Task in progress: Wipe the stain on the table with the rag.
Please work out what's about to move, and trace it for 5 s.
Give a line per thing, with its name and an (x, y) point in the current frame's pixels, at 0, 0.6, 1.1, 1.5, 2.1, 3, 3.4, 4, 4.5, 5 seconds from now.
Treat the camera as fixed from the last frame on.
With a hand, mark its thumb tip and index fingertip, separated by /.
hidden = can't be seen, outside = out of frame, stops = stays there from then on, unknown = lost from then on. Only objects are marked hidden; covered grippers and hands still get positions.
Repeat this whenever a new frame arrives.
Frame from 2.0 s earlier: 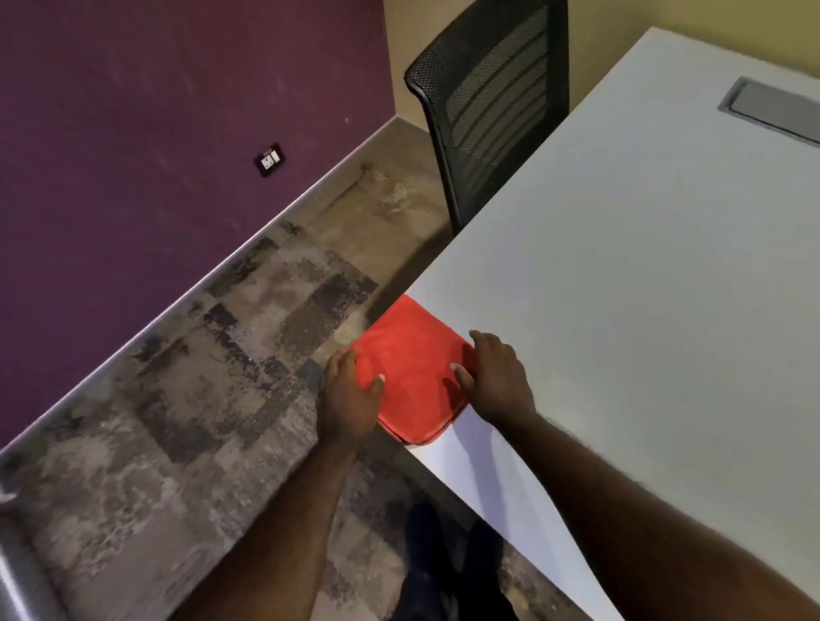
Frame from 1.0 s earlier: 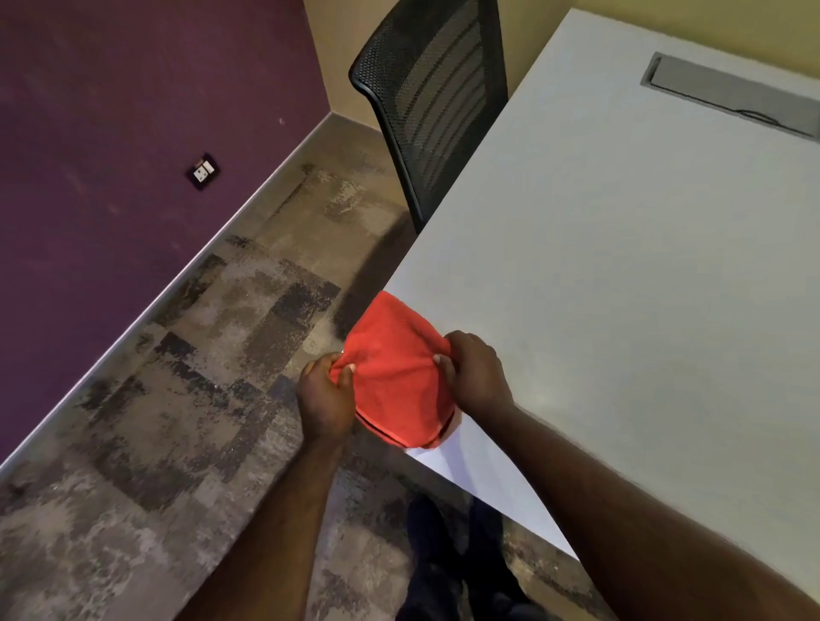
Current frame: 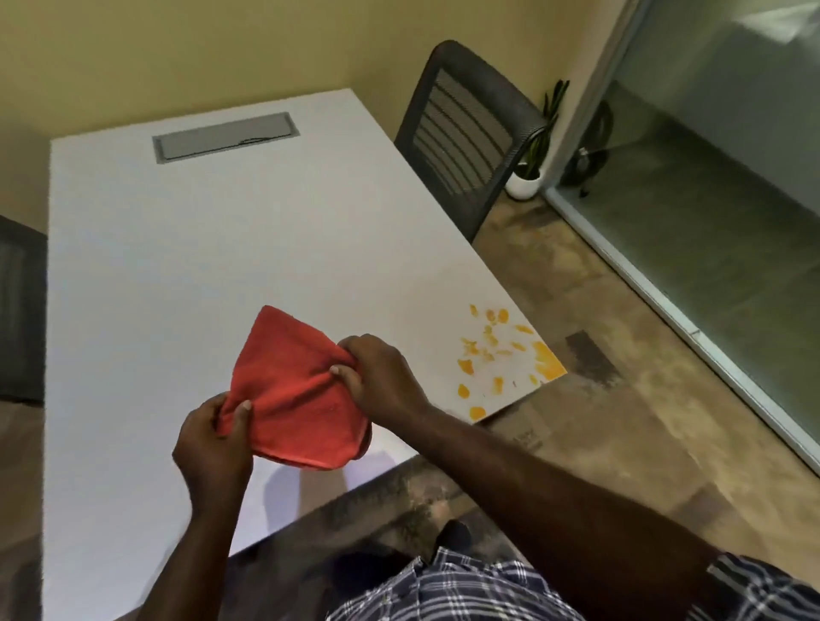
red rag: (296, 391) (444, 370) (466, 380) (459, 377) (465, 379) (466, 376) (461, 382) (490, 367) (450, 347) (502, 365)
left hand: (243, 405)/(234, 398) (400, 358)/(396, 350) (438, 356)/(428, 352) (430, 369)/(415, 349) (414, 383)/(391, 363) (411, 388)/(390, 364) stops
right hand: (337, 364)/(338, 356) (485, 360)/(487, 353) (502, 381)/(507, 376) (469, 385)/(489, 363) (434, 392)/(449, 357) (441, 384)/(444, 356) (437, 391)/(441, 362) (467, 371)/(475, 346) (432, 352)/(439, 327) (478, 370)/(490, 344)

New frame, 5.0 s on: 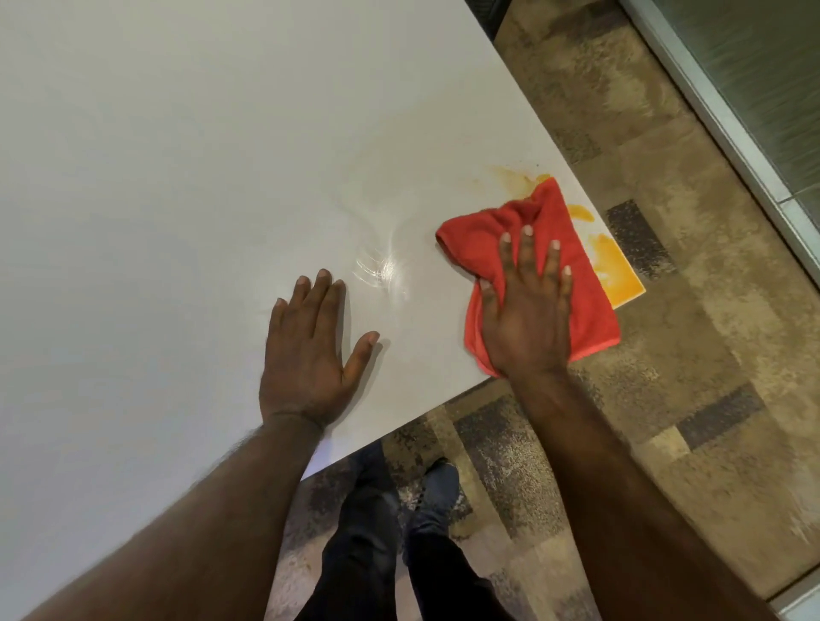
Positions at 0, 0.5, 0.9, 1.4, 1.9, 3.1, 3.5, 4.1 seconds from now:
red rag: (529, 273) (405, 225) (434, 155) (531, 180) (543, 262) (506, 127) (542, 176) (578, 248)
right hand: (486, 283)/(511, 236) (363, 239)/(376, 190) (398, 159)/(413, 118) (487, 178)/(514, 136) (494, 255)/(529, 214) (471, 116)/(504, 80) (515, 159)/(557, 129) (547, 228)/(600, 202)

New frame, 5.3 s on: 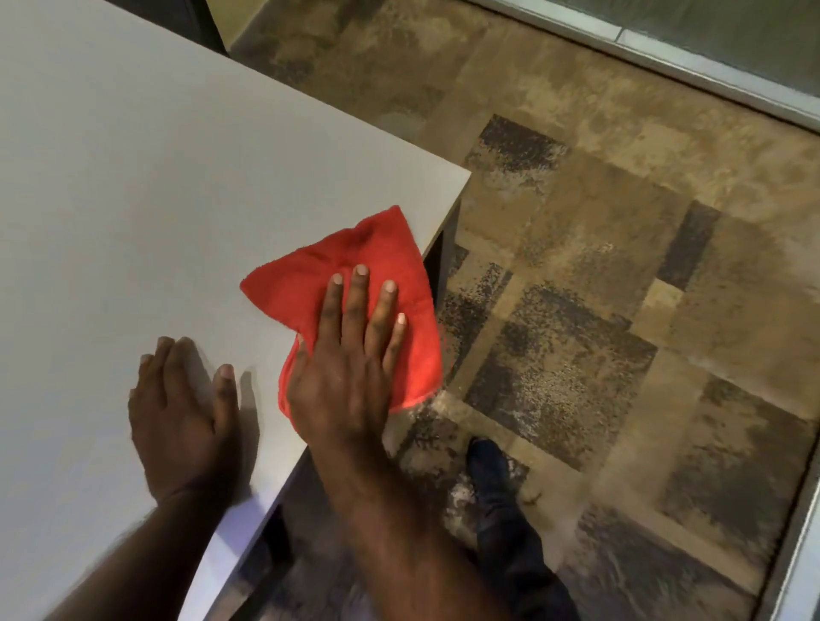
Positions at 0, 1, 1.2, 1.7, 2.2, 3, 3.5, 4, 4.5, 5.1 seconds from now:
red rag: (356, 307) (386, 276) (368, 304) (409, 233) (388, 274) (414, 232) (436, 171) (408, 161) (431, 198) (406, 241)
left hand: (217, 372)/(176, 344) (214, 374)/(182, 352) (216, 375)/(181, 351) (242, 371)/(195, 330) (268, 357)/(233, 301) (266, 357)/(235, 301) (267, 353)/(235, 300) (267, 352)/(237, 305) (266, 350)/(237, 305) (269, 344)/(235, 298)
right hand: (308, 340)/(350, 280) (361, 286)/(420, 276) (348, 307)/(407, 293) (395, 235)/(446, 227) (374, 267)/(425, 259) (403, 229)/(445, 225) (441, 146)/(437, 157) (396, 141)/(408, 147) (421, 193)/(464, 190) (390, 231)/(443, 225)

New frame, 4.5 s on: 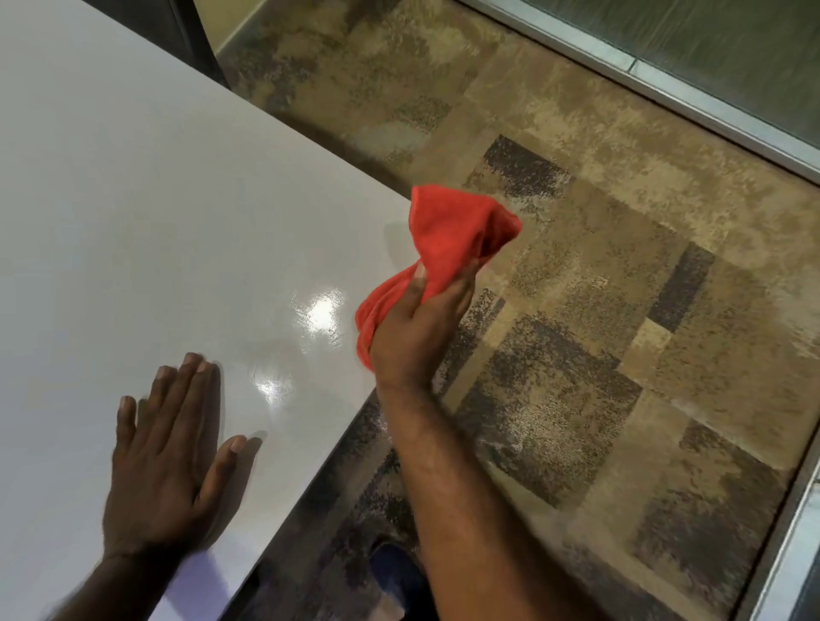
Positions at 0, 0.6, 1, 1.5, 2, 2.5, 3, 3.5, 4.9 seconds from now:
red rag: (429, 265) (398, 311) (452, 244) (420, 223) (349, 177) (310, 166) (348, 193) (394, 221) (393, 328)
left hand: (236, 429)/(209, 367) (240, 426)/(207, 361) (239, 430)/(209, 364) (184, 313)/(140, 276) (193, 289)/(121, 266) (209, 323)/(123, 282) (204, 345)/(118, 303) (197, 293)/(113, 261) outside/(23, 337)
right hand: (419, 264)/(465, 257) (382, 304)/(440, 292) (447, 229)/(461, 230) (397, 185)/(424, 214) (305, 140)/(345, 167) (270, 146)/(299, 136) (316, 183)/(344, 165) (357, 197)/(396, 187) (365, 278)/(389, 311)

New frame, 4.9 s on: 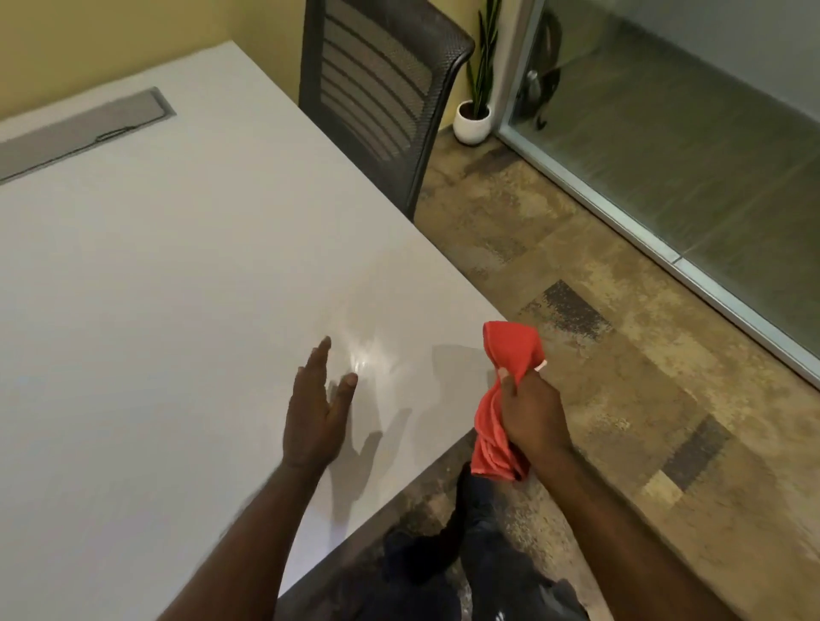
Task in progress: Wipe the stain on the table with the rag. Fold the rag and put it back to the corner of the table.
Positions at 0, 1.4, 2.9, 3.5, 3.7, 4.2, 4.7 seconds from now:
red rag: (507, 397) (285, 283) outside outside outside outside outside
left hand: (347, 374)/(333, 344) (232, 249)/(113, 153) outside outside outside outside outside
right hand: (503, 368)/(505, 388) (380, 240)/(359, 283) outside outside outside outside outside

